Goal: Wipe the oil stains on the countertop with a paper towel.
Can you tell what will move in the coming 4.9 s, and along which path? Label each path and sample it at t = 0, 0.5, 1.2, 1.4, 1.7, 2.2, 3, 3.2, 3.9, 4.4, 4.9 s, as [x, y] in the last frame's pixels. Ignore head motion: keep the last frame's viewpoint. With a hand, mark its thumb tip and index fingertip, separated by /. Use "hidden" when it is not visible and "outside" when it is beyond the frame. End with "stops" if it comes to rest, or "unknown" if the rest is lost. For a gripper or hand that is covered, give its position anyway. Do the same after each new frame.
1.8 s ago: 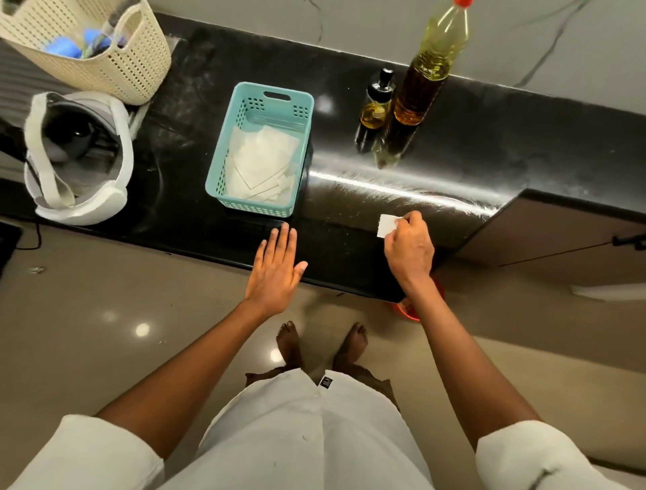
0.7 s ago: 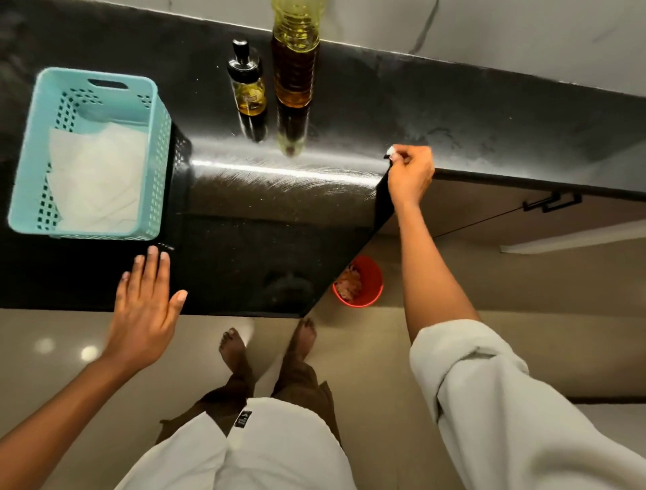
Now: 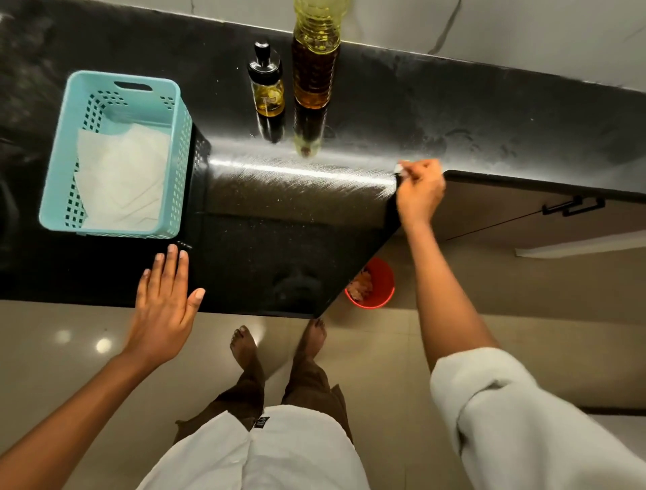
small white paper towel: [400, 169] [357, 196] [268, 140] [258, 129] [194, 170] [216, 150] [313, 147] [310, 145] [296, 170] [243, 171] [375, 167]
right hand: [406, 177]/[404, 176] [375, 194]/[368, 192] [283, 178]/[276, 136] [267, 169]/[261, 123] [227, 212]/[201, 173] [225, 192]/[205, 157] [311, 164]/[330, 149] [296, 165]/[328, 137] [281, 193]/[317, 161] [219, 201]/[255, 163] [330, 179]/[377, 167]

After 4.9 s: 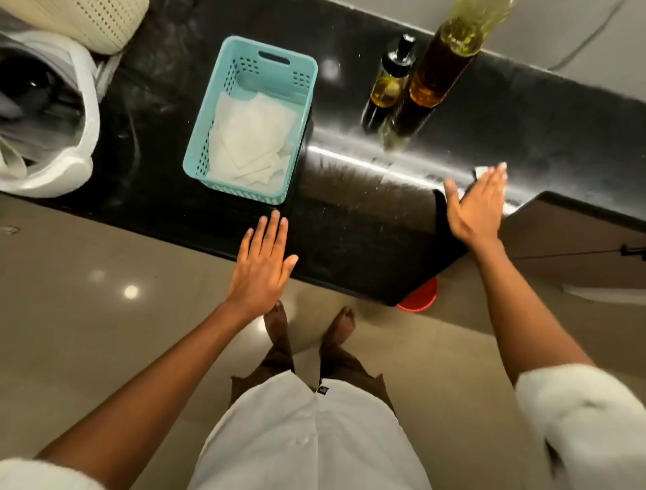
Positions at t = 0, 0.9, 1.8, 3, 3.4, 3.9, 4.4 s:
small white paper towel: [482, 173] [363, 153] [294, 270] [335, 233] [496, 188] [439, 240] [438, 243]
left hand: [292, 256]/[279, 222] [310, 277]/[278, 220] [302, 302]/[278, 223] [309, 308]/[286, 224] stops
right hand: [438, 177]/[479, 173] [336, 167]/[376, 149] [289, 303]/[311, 258] [320, 282]/[343, 234] [476, 206]/[504, 183] [446, 243]/[442, 240] [450, 245]/[447, 243]

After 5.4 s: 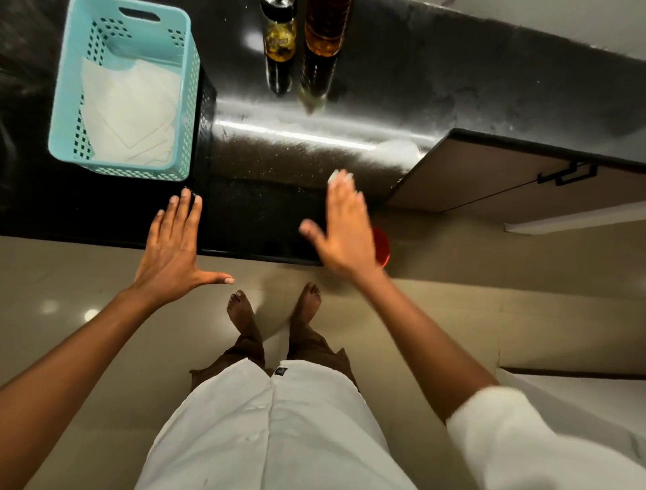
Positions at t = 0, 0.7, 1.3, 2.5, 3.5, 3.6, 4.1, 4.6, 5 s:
small white paper towel: [335, 178] [271, 209] [228, 178] [249, 161] [332, 236] [333, 243] [400, 257] [421, 245] [434, 238]
left hand: [235, 281]/[194, 199] [236, 281]/[193, 199] [236, 280]/[189, 202] [232, 283]/[186, 201] [283, 272]/[271, 211] [317, 273]/[321, 226] [395, 253]/[396, 246] [423, 262]/[437, 250] [405, 261]/[400, 234]
right hand: [301, 236]/[335, 193] [255, 269]/[277, 212] [214, 236]/[237, 180] [236, 206]/[255, 162] [336, 243]/[334, 240] [337, 249]/[339, 244] [393, 262]/[403, 247] [443, 261]/[438, 241] [440, 247]/[442, 241]

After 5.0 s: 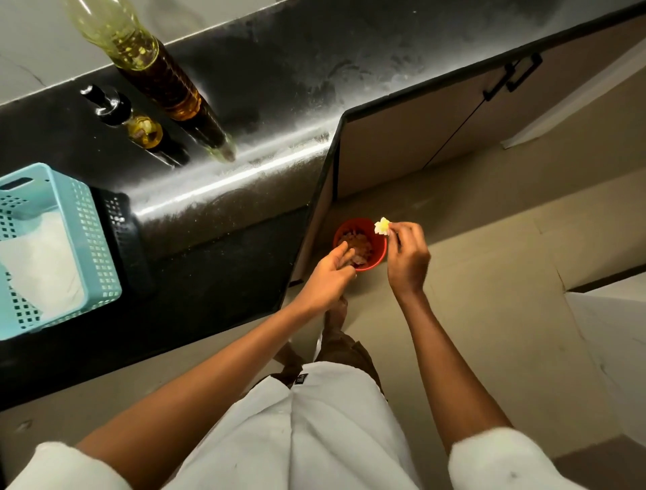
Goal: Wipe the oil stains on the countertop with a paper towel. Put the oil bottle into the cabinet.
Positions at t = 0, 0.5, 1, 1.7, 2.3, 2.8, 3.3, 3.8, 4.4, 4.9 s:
left hand: [351, 272]/[341, 244] [322, 273]/[318, 249] [24, 196]/[12, 140] unknown
right hand: [392, 233]/[393, 225] [332, 277]/[326, 272] [17, 184]/[8, 167] unknown

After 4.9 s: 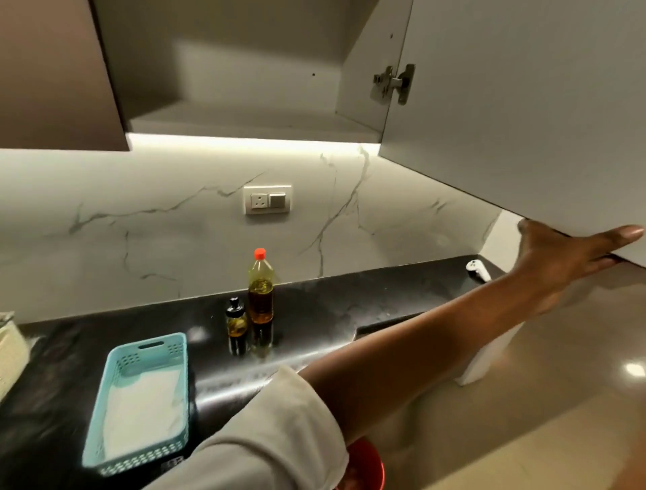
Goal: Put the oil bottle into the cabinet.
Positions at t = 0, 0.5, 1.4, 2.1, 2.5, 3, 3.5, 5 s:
large oil bottle with red cap: [260, 288] [260, 288] [257, 282] [258, 280] [259, 285] [267, 238] [295, 61] [272, 43]
small oil dispenser with black top: [235, 317] [235, 317] [233, 312] [233, 313] [234, 301] [224, 255] [222, 69] [222, 76]
brown wall cabinet door: outside [426, 13] stops
right hand: [642, 106]/outside [380, 223]/[395, 205] [244, 293]/[271, 279] [243, 284]/[261, 280] [243, 288]/[261, 283] [248, 234]/[273, 231] [263, 22]/[295, 30] [247, 10]/[275, 22]

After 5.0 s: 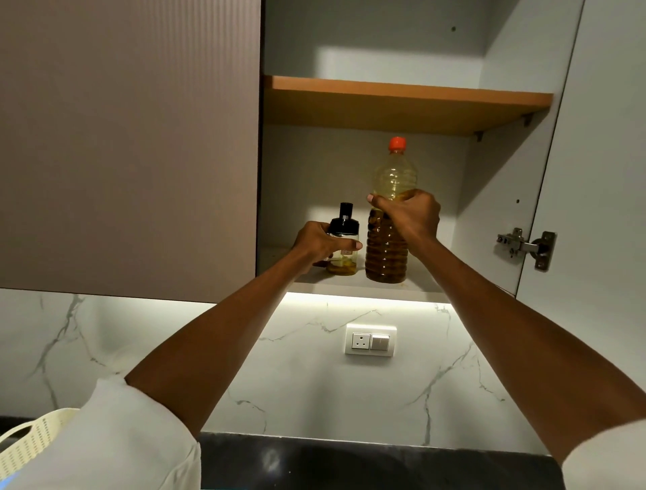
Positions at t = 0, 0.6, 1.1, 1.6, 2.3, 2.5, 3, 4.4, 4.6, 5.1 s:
large oil bottle with red cap: [391, 214] [390, 213] [385, 210] [373, 208] stops
small oil dispenser with black top: [343, 241] [342, 241] [340, 236] [339, 231] stops
brown wall cabinet door: [601, 182] [601, 182] [601, 182] [601, 182] [601, 182] [601, 182] [601, 182] outside outside outside
left hand: [358, 243]/[343, 238] [349, 248]/[319, 233] [347, 248]/[330, 240] [346, 243]/[328, 236] [346, 244]/[331, 240] [349, 247]/[330, 241] [415, 271]/[396, 242] outside outside unknown
right hand: [372, 193]/[395, 197] [381, 248]/[402, 234] [374, 239]/[393, 237] [363, 238]/[383, 230] [360, 237]/[381, 228] [360, 238]/[381, 230] [414, 267]/[431, 244] unknown

